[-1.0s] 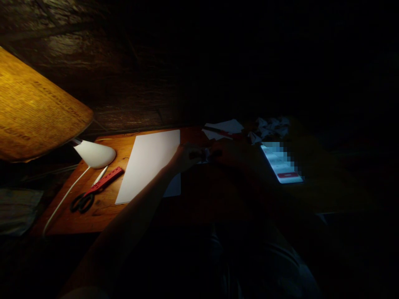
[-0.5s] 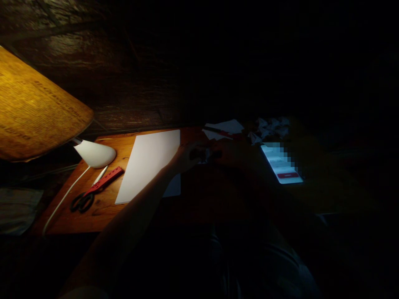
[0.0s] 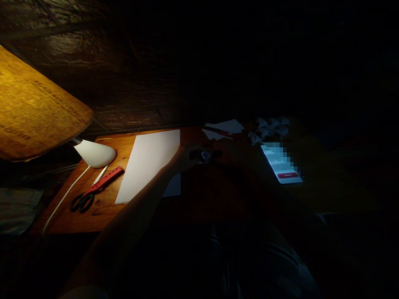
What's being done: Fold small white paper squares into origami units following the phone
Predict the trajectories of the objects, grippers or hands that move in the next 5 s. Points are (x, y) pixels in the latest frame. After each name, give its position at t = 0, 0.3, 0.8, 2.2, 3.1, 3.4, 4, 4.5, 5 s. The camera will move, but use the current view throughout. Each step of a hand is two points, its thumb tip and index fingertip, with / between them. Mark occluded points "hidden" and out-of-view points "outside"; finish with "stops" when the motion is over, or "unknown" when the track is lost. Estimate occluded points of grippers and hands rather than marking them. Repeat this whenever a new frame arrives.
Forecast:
left hand: (198, 159)/(204, 153) (196, 159)/(205, 154) (204, 155)/(205, 154) (200, 160)/(206, 156) (203, 160)/(204, 158) (200, 164)/(207, 154) (201, 163)/(207, 163) stops

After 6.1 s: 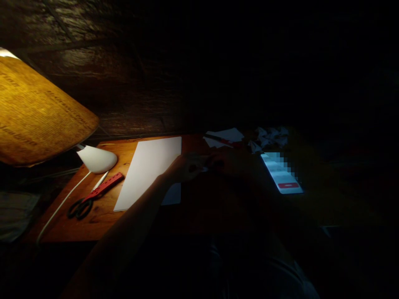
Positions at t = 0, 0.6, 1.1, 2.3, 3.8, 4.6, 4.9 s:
small white paper square: (204, 169) (204, 168) (204, 168) (200, 164) (200, 164) (204, 163) (205, 158)
left hand: (201, 170)/(204, 171) (202, 171)/(205, 170) (200, 171)/(206, 169) (201, 171)/(204, 168) (203, 170)/(204, 164) (206, 167)/(206, 162) (206, 161)/(203, 163)
right hand: (213, 168)/(207, 170) (213, 168)/(207, 169) (214, 169)/(210, 170) (217, 170)/(210, 172) (215, 168)/(210, 167) (210, 164)/(210, 164) (207, 163)/(206, 162)

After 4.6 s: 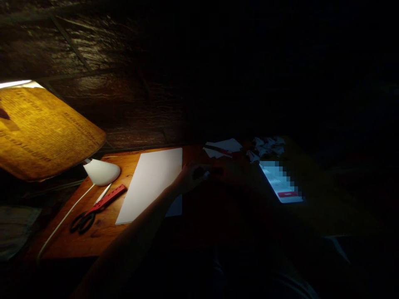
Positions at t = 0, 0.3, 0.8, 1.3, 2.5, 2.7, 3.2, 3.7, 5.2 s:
small white paper square: (205, 174) (205, 169) (206, 164) (206, 164) (203, 170) (203, 170) (203, 168) (204, 167) (207, 167)
left hand: (207, 177)/(207, 172) (206, 172)/(204, 173) (203, 167)/(200, 170) (202, 166)/(199, 171) (207, 171)/(200, 173) stops
right hand: (211, 174)/(211, 174) (208, 173)/(207, 172) (210, 165)/(214, 170) (210, 164)/(213, 168) (209, 169)/(211, 171) (209, 170)/(210, 172) (211, 170)/(210, 170) (211, 171)/(209, 170) (209, 168)/(210, 168)

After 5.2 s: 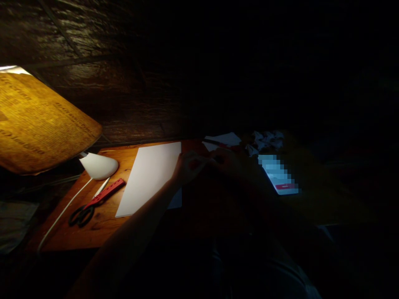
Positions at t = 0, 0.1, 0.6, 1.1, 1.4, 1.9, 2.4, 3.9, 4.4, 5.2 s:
small white paper square: (206, 160) (206, 160) (206, 162) (207, 164) (208, 165) (205, 163) (203, 160) (203, 157) (203, 150) (199, 152)
left hand: (204, 164)/(204, 162) (205, 163)/(204, 162) (205, 165)/(201, 167) (204, 165)/(201, 167) (202, 166)/(199, 168) (204, 168)/(203, 168) (203, 161)/(198, 164) (201, 164)/(201, 165) (197, 158)/(192, 156) (206, 165)/(202, 158)
right hand: (208, 161)/(209, 161) (208, 161)/(210, 161) (208, 161)/(210, 162) (211, 160)/(214, 163) (211, 159)/(215, 163) (207, 164)/(208, 165) (207, 162)/(210, 164) (209, 164)/(209, 164) (209, 161)/(215, 144) (207, 163)/(209, 164)

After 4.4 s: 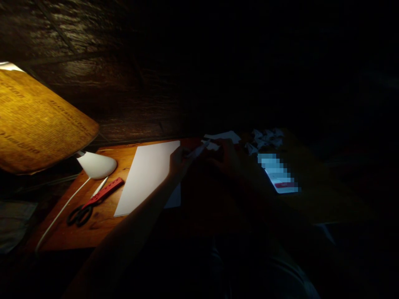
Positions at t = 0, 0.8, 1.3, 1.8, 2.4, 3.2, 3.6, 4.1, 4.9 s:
small white paper square: (202, 149) (198, 150) (201, 153) (200, 153) (201, 158) (201, 152) stops
left hand: (195, 157)/(191, 154) (205, 164)/(201, 156) (202, 159)/(200, 154) (202, 162)/(198, 152) (204, 162)/(199, 163) (200, 157)/(195, 154) (199, 157)/(196, 158) (199, 157)/(195, 158) (199, 158)/(197, 161)
right hand: (208, 160)/(214, 143) (205, 162)/(208, 163) (207, 157)/(209, 156) (205, 160)/(206, 158) (207, 161)/(206, 163) (204, 158)/(206, 156) (204, 157)/(207, 157) (205, 157)/(208, 159) (206, 159)/(209, 162)

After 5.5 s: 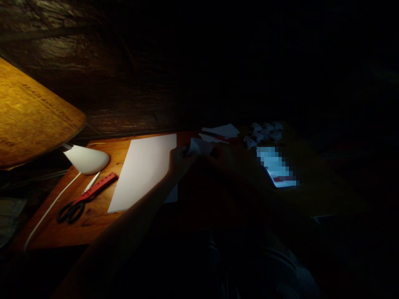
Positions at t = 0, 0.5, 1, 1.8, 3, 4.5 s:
small white paper square: (201, 147) (202, 153) (202, 147) (198, 146) (200, 154) (201, 158)
left hand: (197, 154)/(195, 153) (201, 155)/(199, 154) (197, 150)/(193, 152) (198, 151)/(193, 152) (198, 161)/(196, 158) (198, 162)/(201, 161)
right hand: (202, 154)/(202, 152) (203, 157)/(201, 157) (202, 154)/(203, 153) (201, 156)/(203, 153) (206, 156)/(208, 158) (210, 160)/(204, 161)

